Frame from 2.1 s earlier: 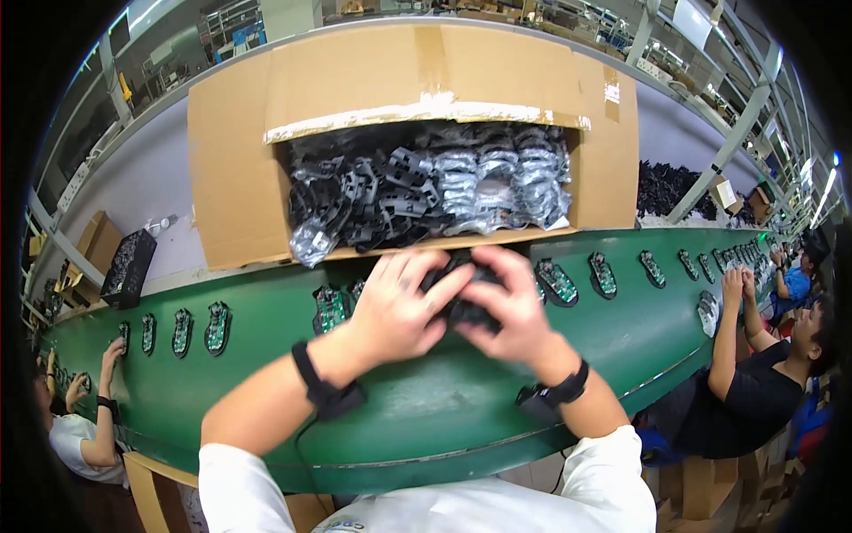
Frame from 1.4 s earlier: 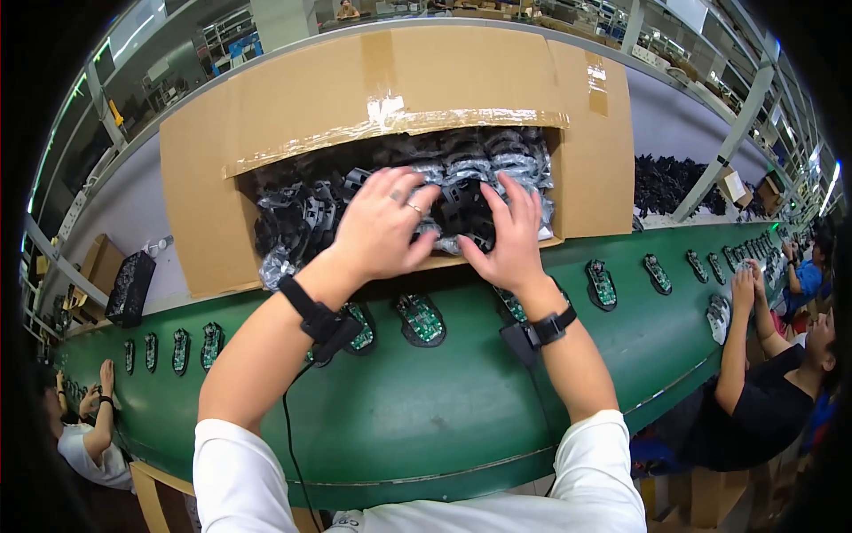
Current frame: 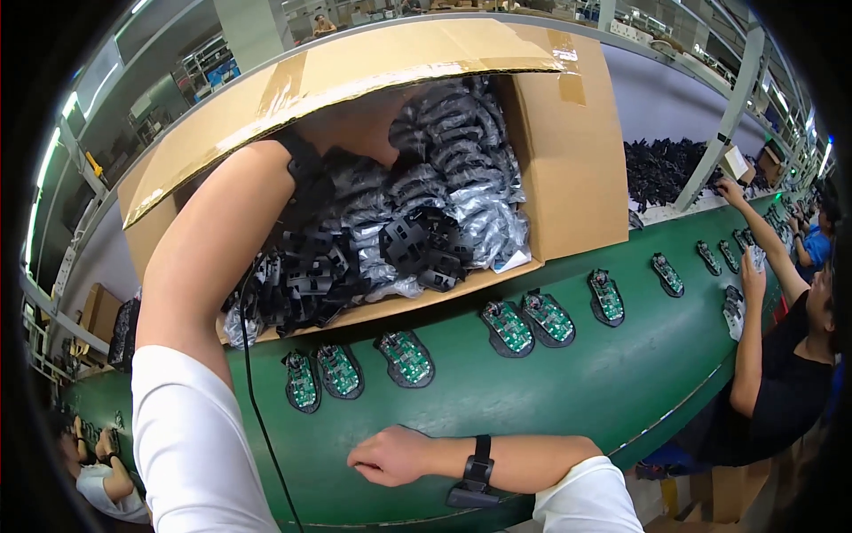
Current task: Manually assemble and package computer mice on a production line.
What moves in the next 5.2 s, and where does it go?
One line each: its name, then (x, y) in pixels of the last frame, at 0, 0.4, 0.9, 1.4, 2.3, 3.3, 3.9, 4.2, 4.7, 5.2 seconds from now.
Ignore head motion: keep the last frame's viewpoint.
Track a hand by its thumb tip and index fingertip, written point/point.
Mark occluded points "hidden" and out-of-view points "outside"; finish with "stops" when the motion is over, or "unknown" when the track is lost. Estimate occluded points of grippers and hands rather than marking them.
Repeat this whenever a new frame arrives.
taped cardboard box flap: (339, 73) (343, 87) (331, 48) (313, 32) (329, 112) (329, 112) (319, 103) (309, 38) (330, 88) (332, 92)
large bunch of bagged black parts: hidden hidden (387, 152) (376, 136) (231, 462) (229, 449) stops
small bunch of bagged black parts: hidden hidden hidden hidden hidden hidden hidden (219, 206) (228, 225) (222, 214)
black plastic mouse part: hidden hidden hidden hidden (501, 386) (421, 228) hidden hidden hidden hidden
left hand: (396, 168)/(428, 80) (407, 151)/(403, 108) (388, 106)/(414, 63) (313, 134)/(351, 77) (237, 463)/(216, 419) (305, 436)/(290, 401) (237, 230)/(222, 199) (219, 149)/(217, 107) (242, 202)/(242, 147) (225, 204)/(222, 156)
right hand: (364, 471)/(357, 466) (367, 467)/(359, 463) (375, 465)/(367, 462) (383, 458)/(374, 456) (523, 394)/(533, 355) (381, 254)/(403, 220) (322, 462)/(310, 434) (418, 414)/(411, 393) (426, 420)/(414, 400) (432, 413)/(419, 394)

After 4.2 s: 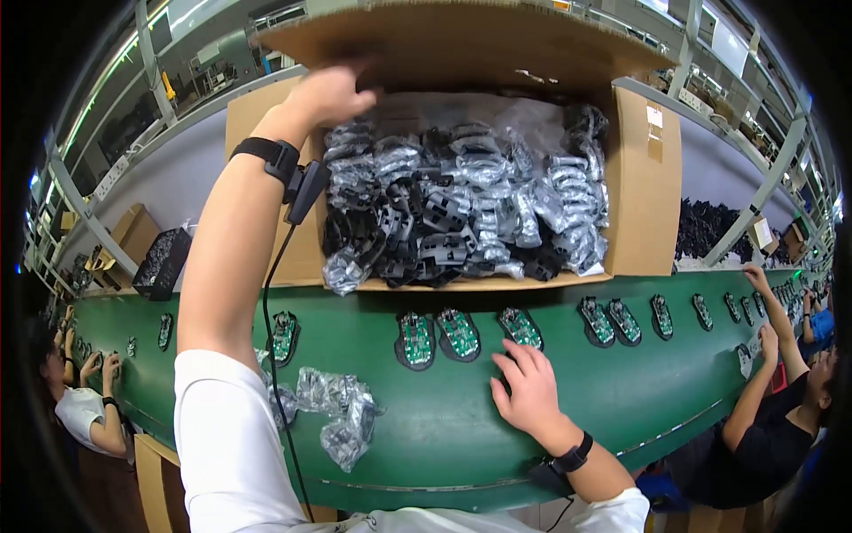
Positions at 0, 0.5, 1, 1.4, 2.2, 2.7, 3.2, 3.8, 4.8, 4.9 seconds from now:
taped cardboard box flap: (466, 40) (468, 88) stops
large bunch of bagged black parts: (280, 400) (280, 400) (280, 400) (280, 400) (280, 400) (280, 400) (264, 385) (207, 397) stops
small bunch of bagged black parts: (350, 153) (354, 173) (348, 162) (319, 185) (201, 382) (173, 419) stops
black plastic mouse part: (506, 382) (498, 372) (506, 378) (513, 373) (397, 371) hidden hidden hidden hidden hidden
clear plastic parts bag: (346, 442) (346, 442) (346, 442) (346, 442) (346, 442) (346, 442) (354, 437) (285, 400) stops
left hand: (371, 102)/(374, 64) (368, 158)/(377, 110) (346, 155)/(350, 112) (305, 199)/(337, 140) (194, 381)/(177, 358) (236, 399)/(211, 365) (334, 443)/(323, 394) (299, 428)/(282, 389) (314, 432)/(276, 366) (314, 426)/(274, 367)
right hand: (490, 388)/(492, 366) (491, 398)/(487, 376) (497, 392)/(493, 371) (508, 378)/(499, 365) (406, 372)/(396, 355) (421, 230)/(415, 203) (366, 462)/(336, 408) (317, 403)/(308, 392) (313, 382)/(317, 371) (312, 379)/(318, 374)

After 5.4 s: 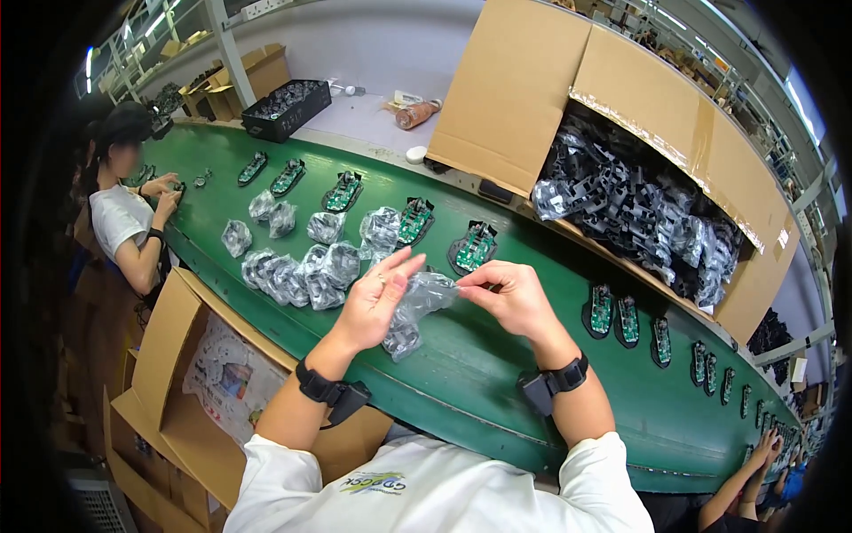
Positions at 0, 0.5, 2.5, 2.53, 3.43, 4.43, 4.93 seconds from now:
clear plastic parts bag: (423, 296) (411, 283) (499, 369) (499, 370) (522, 346) (511, 379) (486, 345)
clear plastic parts bag: (402, 340) (402, 340) (466, 339) (467, 338) (463, 317) (479, 295) (514, 314)
clear plastic parts bag: hidden hidden (462, 293) (462, 293) (462, 293) (462, 293) (441, 285)
left hand: (404, 278)/(422, 264) (371, 244)/(379, 236) (460, 329)/(460, 329) (458, 327)/(459, 329) (428, 291)/(437, 283) (430, 334)/(450, 302) (411, 285)/(407, 257)
right hand: (464, 289)/(463, 281) (451, 274)/(456, 265) (480, 339)/(482, 324) (483, 337)/(483, 324) (494, 297)/(487, 288) (487, 334)/(487, 304) (461, 302)/(458, 293)

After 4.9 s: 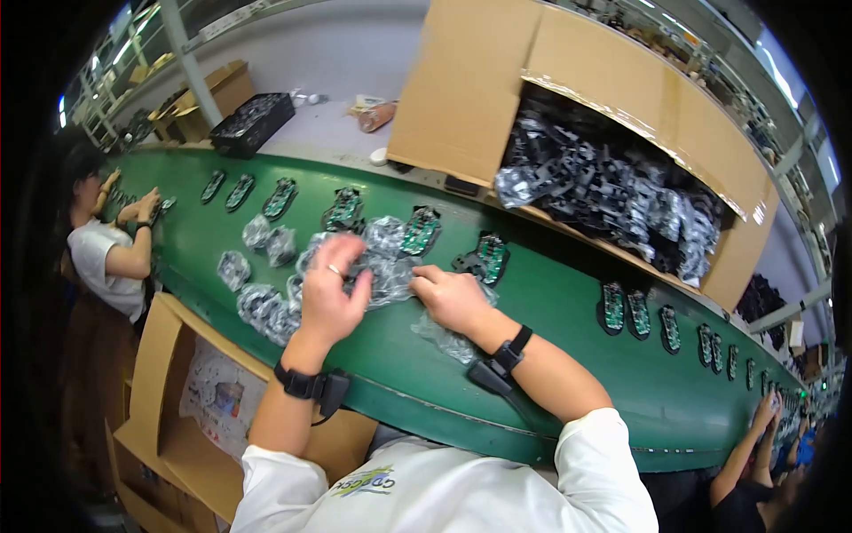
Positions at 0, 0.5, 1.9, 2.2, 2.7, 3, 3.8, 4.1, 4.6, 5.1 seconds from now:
clear plastic parts bag: (446, 336) (466, 321) (433, 367) (448, 371) (468, 357) (478, 357) (475, 327) (523, 280) (502, 349) (491, 338)
clear plastic parts bag: (386, 280) (404, 286) hidden hidden hidden hidden hidden hidden hidden hidden
clear plastic parts bag: hidden hidden (382, 286) (400, 285) (406, 275) (400, 281) (434, 285) (507, 243) hidden hidden
clear plastic parts bag: (385, 236) (385, 236) (385, 236) (385, 236) (385, 236) (385, 236) (385, 236) (412, 247) (447, 265) (441, 292)
left hand: (360, 283)/(351, 254) (369, 278)/(373, 264) (388, 299)/(380, 308) (399, 337)/(387, 306) (379, 294)/(386, 287) (372, 289)/(381, 290) (365, 282)/(365, 261) (407, 270)/(409, 230) (407, 281)/(404, 213) (390, 288)/(394, 268)
right hand: (416, 293)/(412, 284) (427, 255)/(429, 251) (388, 322)/(392, 259) (404, 306)/(406, 264) (444, 279)/(441, 247) (443, 292)/(443, 288) (491, 263)/(495, 262) (580, 217)/(582, 214) (469, 275)/(479, 238) (466, 262)/(453, 251)

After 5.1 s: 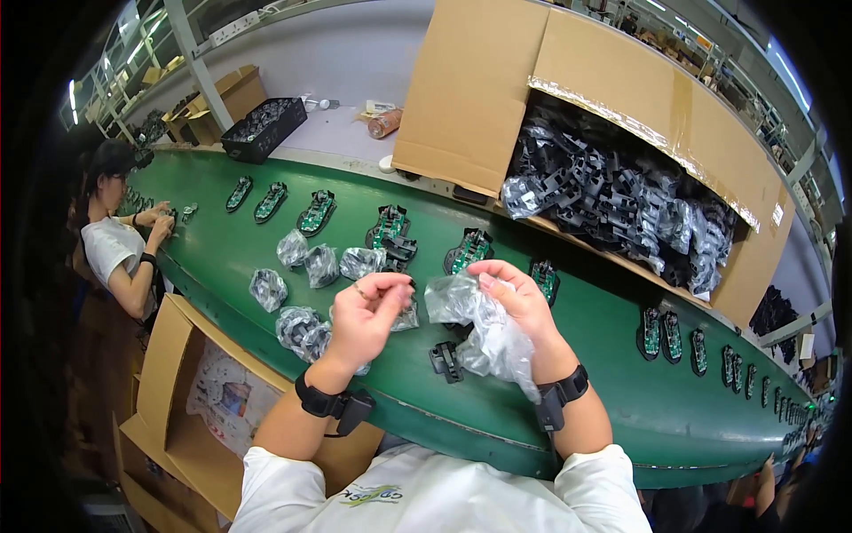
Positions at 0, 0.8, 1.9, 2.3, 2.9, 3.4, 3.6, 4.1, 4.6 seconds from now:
clear plastic parts bag: (503, 349) (490, 372) (521, 388) (517, 384) (534, 344) (499, 384) (502, 371) (510, 372) (510, 377)
clear plastic parts bag: (453, 301) (449, 325) (459, 327) (452, 333) (519, 275) hidden hidden hidden hidden
clear plastic parts bag: (403, 313) hidden hidden hidden (427, 325) (441, 300) (448, 305) (443, 341) (452, 329)
left hand: (407, 296)/(412, 278) (428, 322)/(425, 317) (415, 313)/(418, 309) (419, 311)/(417, 306) (414, 334)/(428, 306) (420, 313)/(416, 302) (428, 321)/(407, 313) (420, 313)/(434, 292) (422, 312)/(427, 300)
right hand: (481, 275)/(470, 264) (463, 308)/(465, 301) (498, 316)/(495, 309) (496, 317)/(494, 306) (543, 276)/(565, 292) (453, 317)/(468, 294) (474, 300)/(473, 304) (470, 313)/(470, 284) (494, 297)/(498, 295)

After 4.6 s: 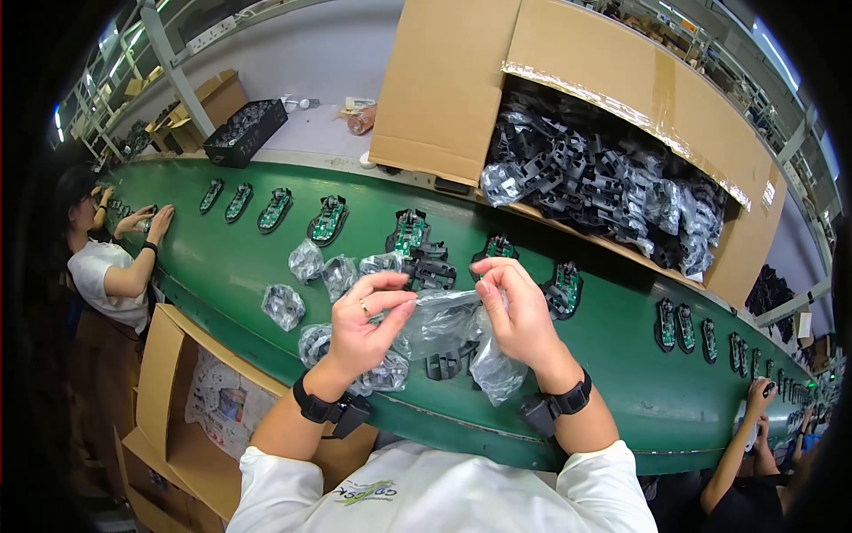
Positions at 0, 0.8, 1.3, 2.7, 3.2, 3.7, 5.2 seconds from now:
small bunch of bagged black parts: (315, 346) (292, 322) (279, 309) (282, 333) stops
clear plastic parts bag: (498, 369) (509, 356) (557, 318) (517, 363) (527, 375) (521, 373) (534, 379)
clear plastic parts bag: (437, 322) (451, 314) (559, 265) hidden hidden hidden hidden
clear plastic parts bag: (387, 372) (387, 372) (326, 315) (447, 314) (454, 320) (445, 300) hidden
clear plastic parts bag: (381, 266) (381, 266) (381, 266) (381, 266) (381, 266) (381, 266) (430, 341)
left hand: (405, 307)/(409, 294) (409, 318)/(403, 278) (331, 334)/(325, 293) (413, 303)/(424, 290) (408, 298)/(411, 287) (371, 268)/(367, 240) (407, 298)/(412, 293)
right hand: (477, 288)/(482, 286) (515, 273)/(517, 271) (583, 272)/(598, 289) (472, 298)/(470, 289) (481, 305)/(477, 293) (493, 285)/(488, 276) (493, 303)/(493, 298)

